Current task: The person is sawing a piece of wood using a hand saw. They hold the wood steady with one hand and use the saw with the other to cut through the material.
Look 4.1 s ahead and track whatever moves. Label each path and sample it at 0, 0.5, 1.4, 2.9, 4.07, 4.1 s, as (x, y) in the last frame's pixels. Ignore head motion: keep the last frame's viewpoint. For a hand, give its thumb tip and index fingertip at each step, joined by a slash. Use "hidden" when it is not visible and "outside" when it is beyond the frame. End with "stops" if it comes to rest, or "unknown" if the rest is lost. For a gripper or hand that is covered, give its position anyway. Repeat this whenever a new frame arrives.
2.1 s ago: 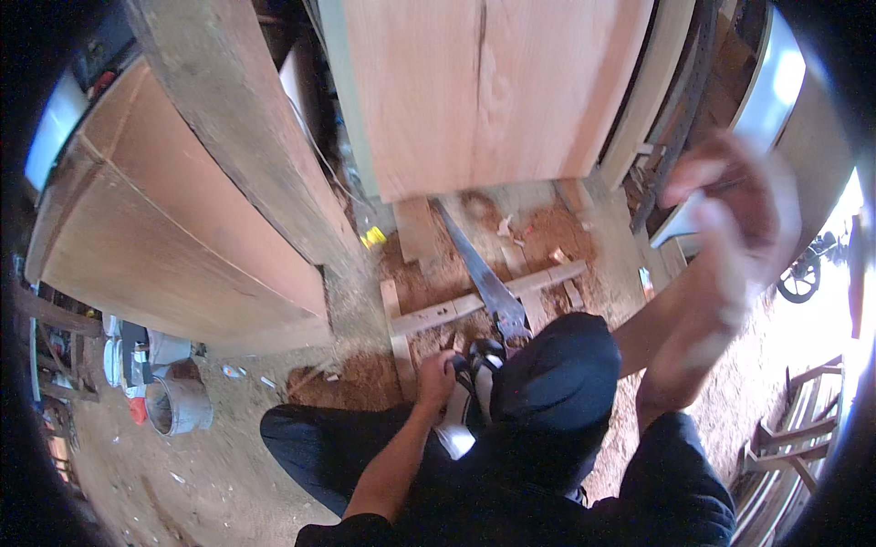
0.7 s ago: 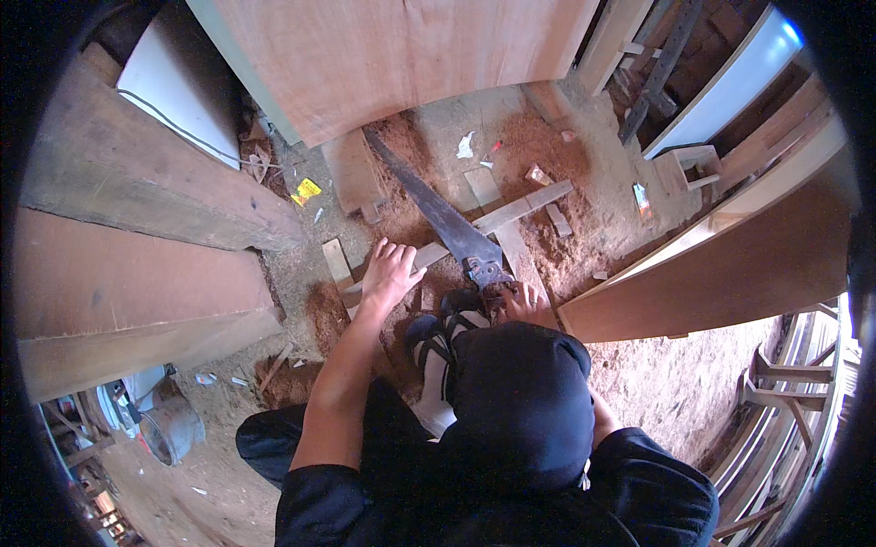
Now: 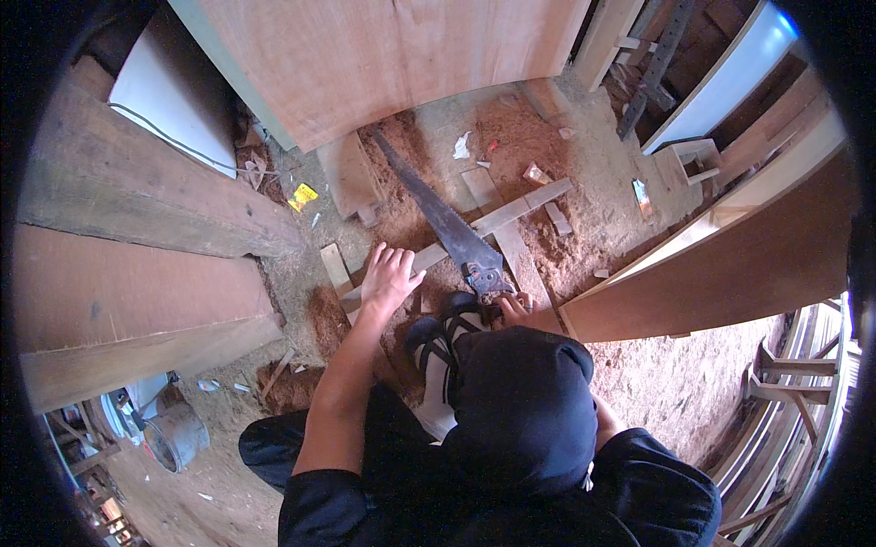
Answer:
hand saw: (452, 230) (444, 233) (487, 255) (488, 258) (506, 278) (506, 276)
right hand: (492, 323)/(496, 302) (483, 323)/(482, 301) (510, 313)/(515, 307) (517, 310)/(520, 310) (520, 346)/(518, 335) (522, 346)/(520, 335)

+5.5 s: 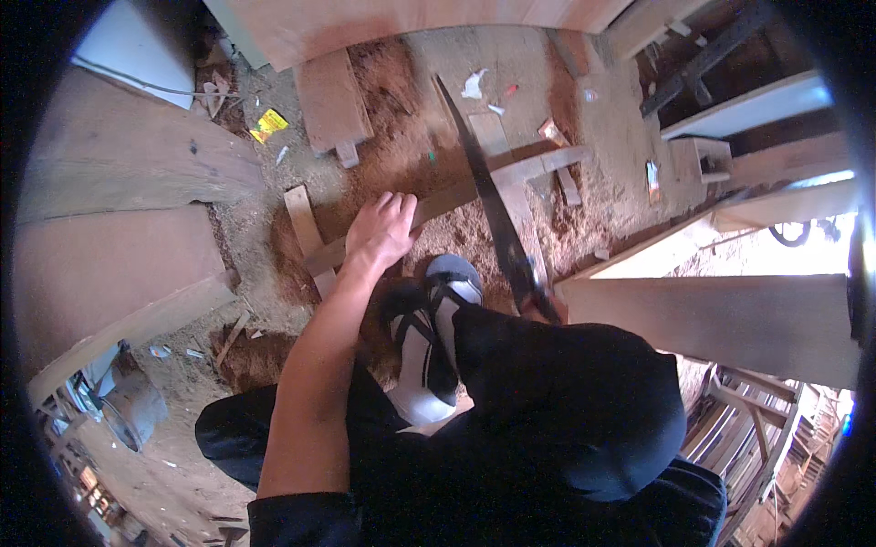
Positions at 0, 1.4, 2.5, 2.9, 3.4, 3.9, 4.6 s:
hand saw: (497, 219) (498, 247) (494, 255) (504, 257) (501, 239) (493, 199) (506, 219)
long narrow wooden bar: (449, 197) (465, 188) (467, 188) (469, 191) (462, 193) (453, 195) (452, 204)
right hand: (524, 293)/(523, 286) (519, 315)/(518, 309) (525, 345)/(523, 329) (528, 331)/(529, 323) (534, 324)/(533, 310) (522, 274)/(524, 279) (532, 290)/(530, 290)

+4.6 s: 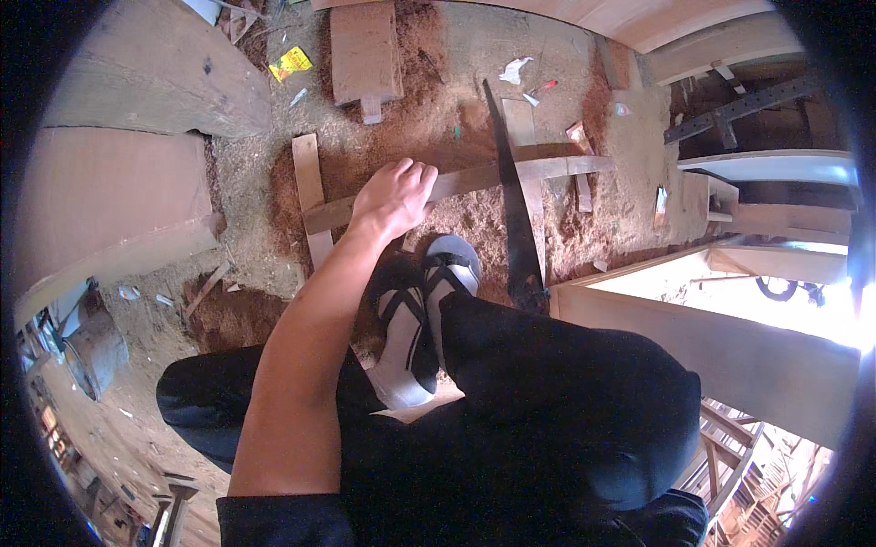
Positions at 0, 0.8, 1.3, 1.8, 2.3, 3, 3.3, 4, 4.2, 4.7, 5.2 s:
hand saw: (515, 205) (513, 209) (510, 194) (499, 189) (501, 253) (500, 214) (502, 182) (516, 232) (502, 193) (508, 217) (517, 202)
long narrow wooden bar: (463, 181) (460, 180) (465, 172) (467, 167) (473, 171) (467, 165) (470, 163) (468, 170) (474, 166) (458, 171) (458, 174)
left hand: (428, 201)/(422, 175) (424, 197)/(420, 172) (419, 197)/(415, 165) (412, 197)/(402, 169) (424, 198)/(412, 171) (417, 195)/(403, 168) (419, 191)/(407, 163) (421, 197)/(412, 168) (419, 197)/(410, 171) (424, 198)/(414, 163) (427, 197)/(423, 168)
right hand: (530, 282)/(528, 282) (530, 282)/(528, 281) (528, 277)/(524, 280) (509, 279)/(509, 284) (507, 299)/(511, 295) (511, 302)/(510, 289) (504, 266)/(503, 264) (527, 321)/(524, 318) (515, 271)/(512, 267) (526, 278)/(526, 271) (537, 273)/(534, 279)

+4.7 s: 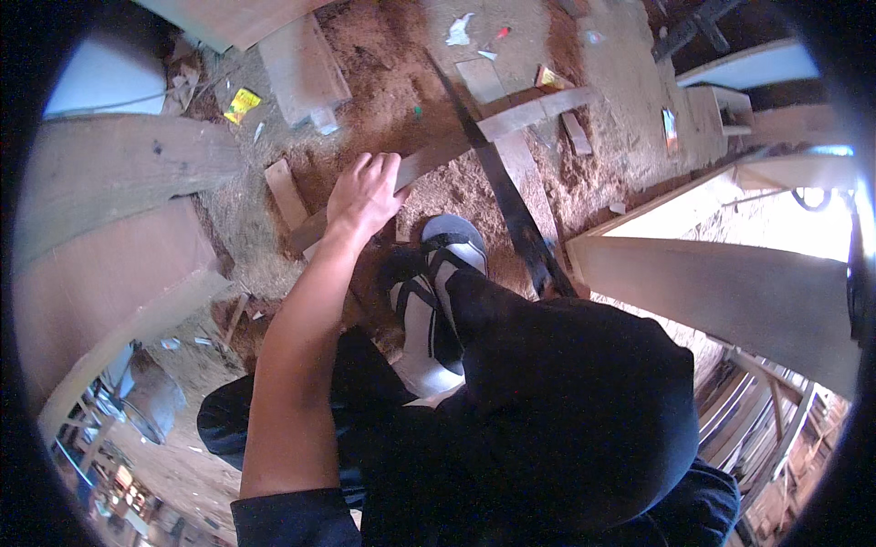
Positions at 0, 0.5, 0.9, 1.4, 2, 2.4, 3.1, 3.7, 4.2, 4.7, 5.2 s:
hand saw: (502, 186) (511, 168) (499, 158) (489, 123) (505, 169) (504, 170) (501, 180) (490, 175) (495, 166) (495, 181) (499, 200)
long narrow wooden bar: (438, 152) (437, 155) (431, 154) (425, 153) (433, 157) (438, 154) (445, 152) (450, 153) (452, 155) (455, 161) (447, 159)
left hand: (410, 188)/(392, 156) (413, 186)/(401, 158) (407, 185)/(398, 158) (407, 184)/(397, 156) (399, 179)/(398, 154) (411, 185)/(397, 156) (408, 192)/(396, 158) (405, 194)/(390, 167) (399, 199)/(393, 170) (389, 197)/(395, 179) (402, 195)/(394, 172)
right hand: (533, 246)/(535, 238) (547, 238)/(546, 245) (537, 238)/(536, 244) (534, 209)/(530, 207) (545, 246)/(544, 245) (541, 250)/(540, 251) (531, 234)/(528, 240) (528, 271)/(526, 267) (527, 265)/(526, 260) (526, 268)/(524, 260) (533, 276)/(531, 272)

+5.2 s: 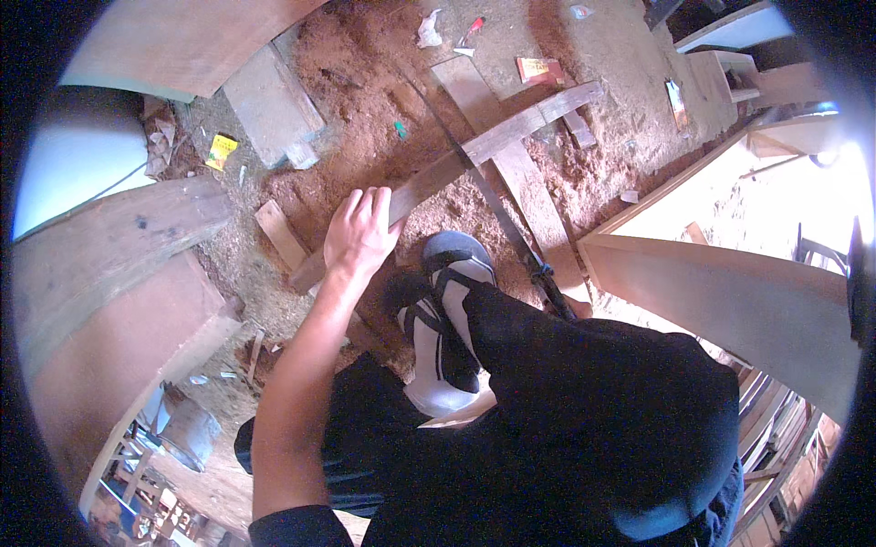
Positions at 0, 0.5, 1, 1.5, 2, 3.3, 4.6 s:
hand saw: (498, 211) (496, 214) (473, 196) (491, 206) (502, 206) (487, 154) (481, 165)
long narrow wooden bar: (438, 174) (445, 162) (439, 150) (439, 149) (443, 156) (427, 171) (419, 183)
left hand: (398, 218)/(384, 198) (406, 208)/(377, 186) (394, 200)/(360, 179) (398, 198)/(363, 175) (403, 205)/(370, 182) (405, 206)/(391, 179) (392, 203)/(390, 177)
right hand: (542, 290)/(541, 284) (533, 295)/(529, 289) (522, 265)/(520, 262) (541, 294)/(540, 285) (552, 306)/(551, 300) (529, 243)/(536, 231) (520, 244)/(521, 233)

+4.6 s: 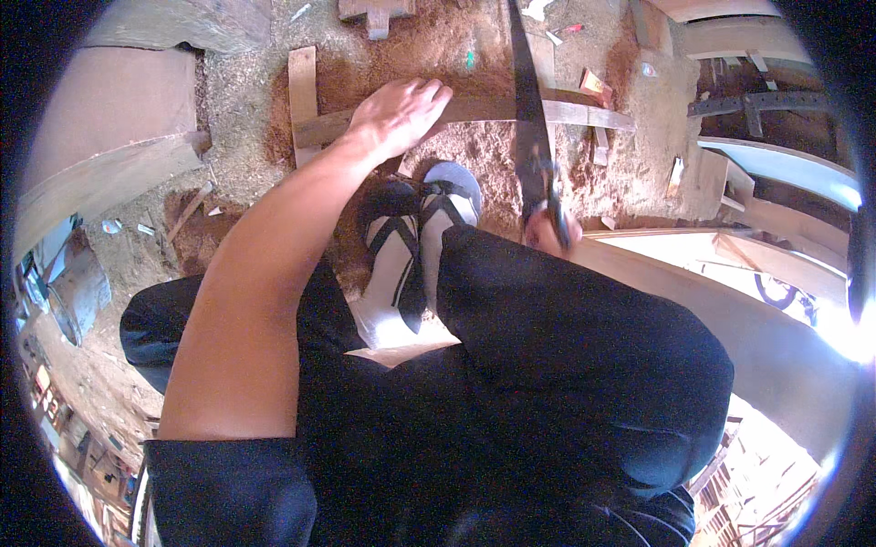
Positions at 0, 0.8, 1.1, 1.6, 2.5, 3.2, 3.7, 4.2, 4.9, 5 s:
hand saw: (531, 126) (541, 138) (543, 141) (539, 144) (523, 156) (521, 127) (526, 125) (528, 148) (524, 153) (531, 163)
long narrow wooden bar: (467, 109) (472, 114) (474, 110) (475, 130) (500, 130) (490, 105) (484, 97) (479, 115) (475, 108) (481, 114)
left hand: (431, 112)/(443, 90) (444, 119)/(451, 94) (451, 125)/(453, 93) (444, 127)/(452, 112) (465, 138)/(452, 102) (459, 85)/(411, 88) (447, 76)/(407, 88) (444, 86)/(418, 101) (455, 88)/(424, 96) (458, 88)/(427, 99)
right hand: (528, 207)/(531, 199) (544, 209)/(544, 203) (550, 228)/(550, 222) (549, 243)/(546, 238) (515, 252)/(512, 247) (512, 227)/(507, 222) (523, 233)/(522, 227) (531, 245)/(525, 244) (524, 227)/(531, 224) (530, 220)/(535, 216)

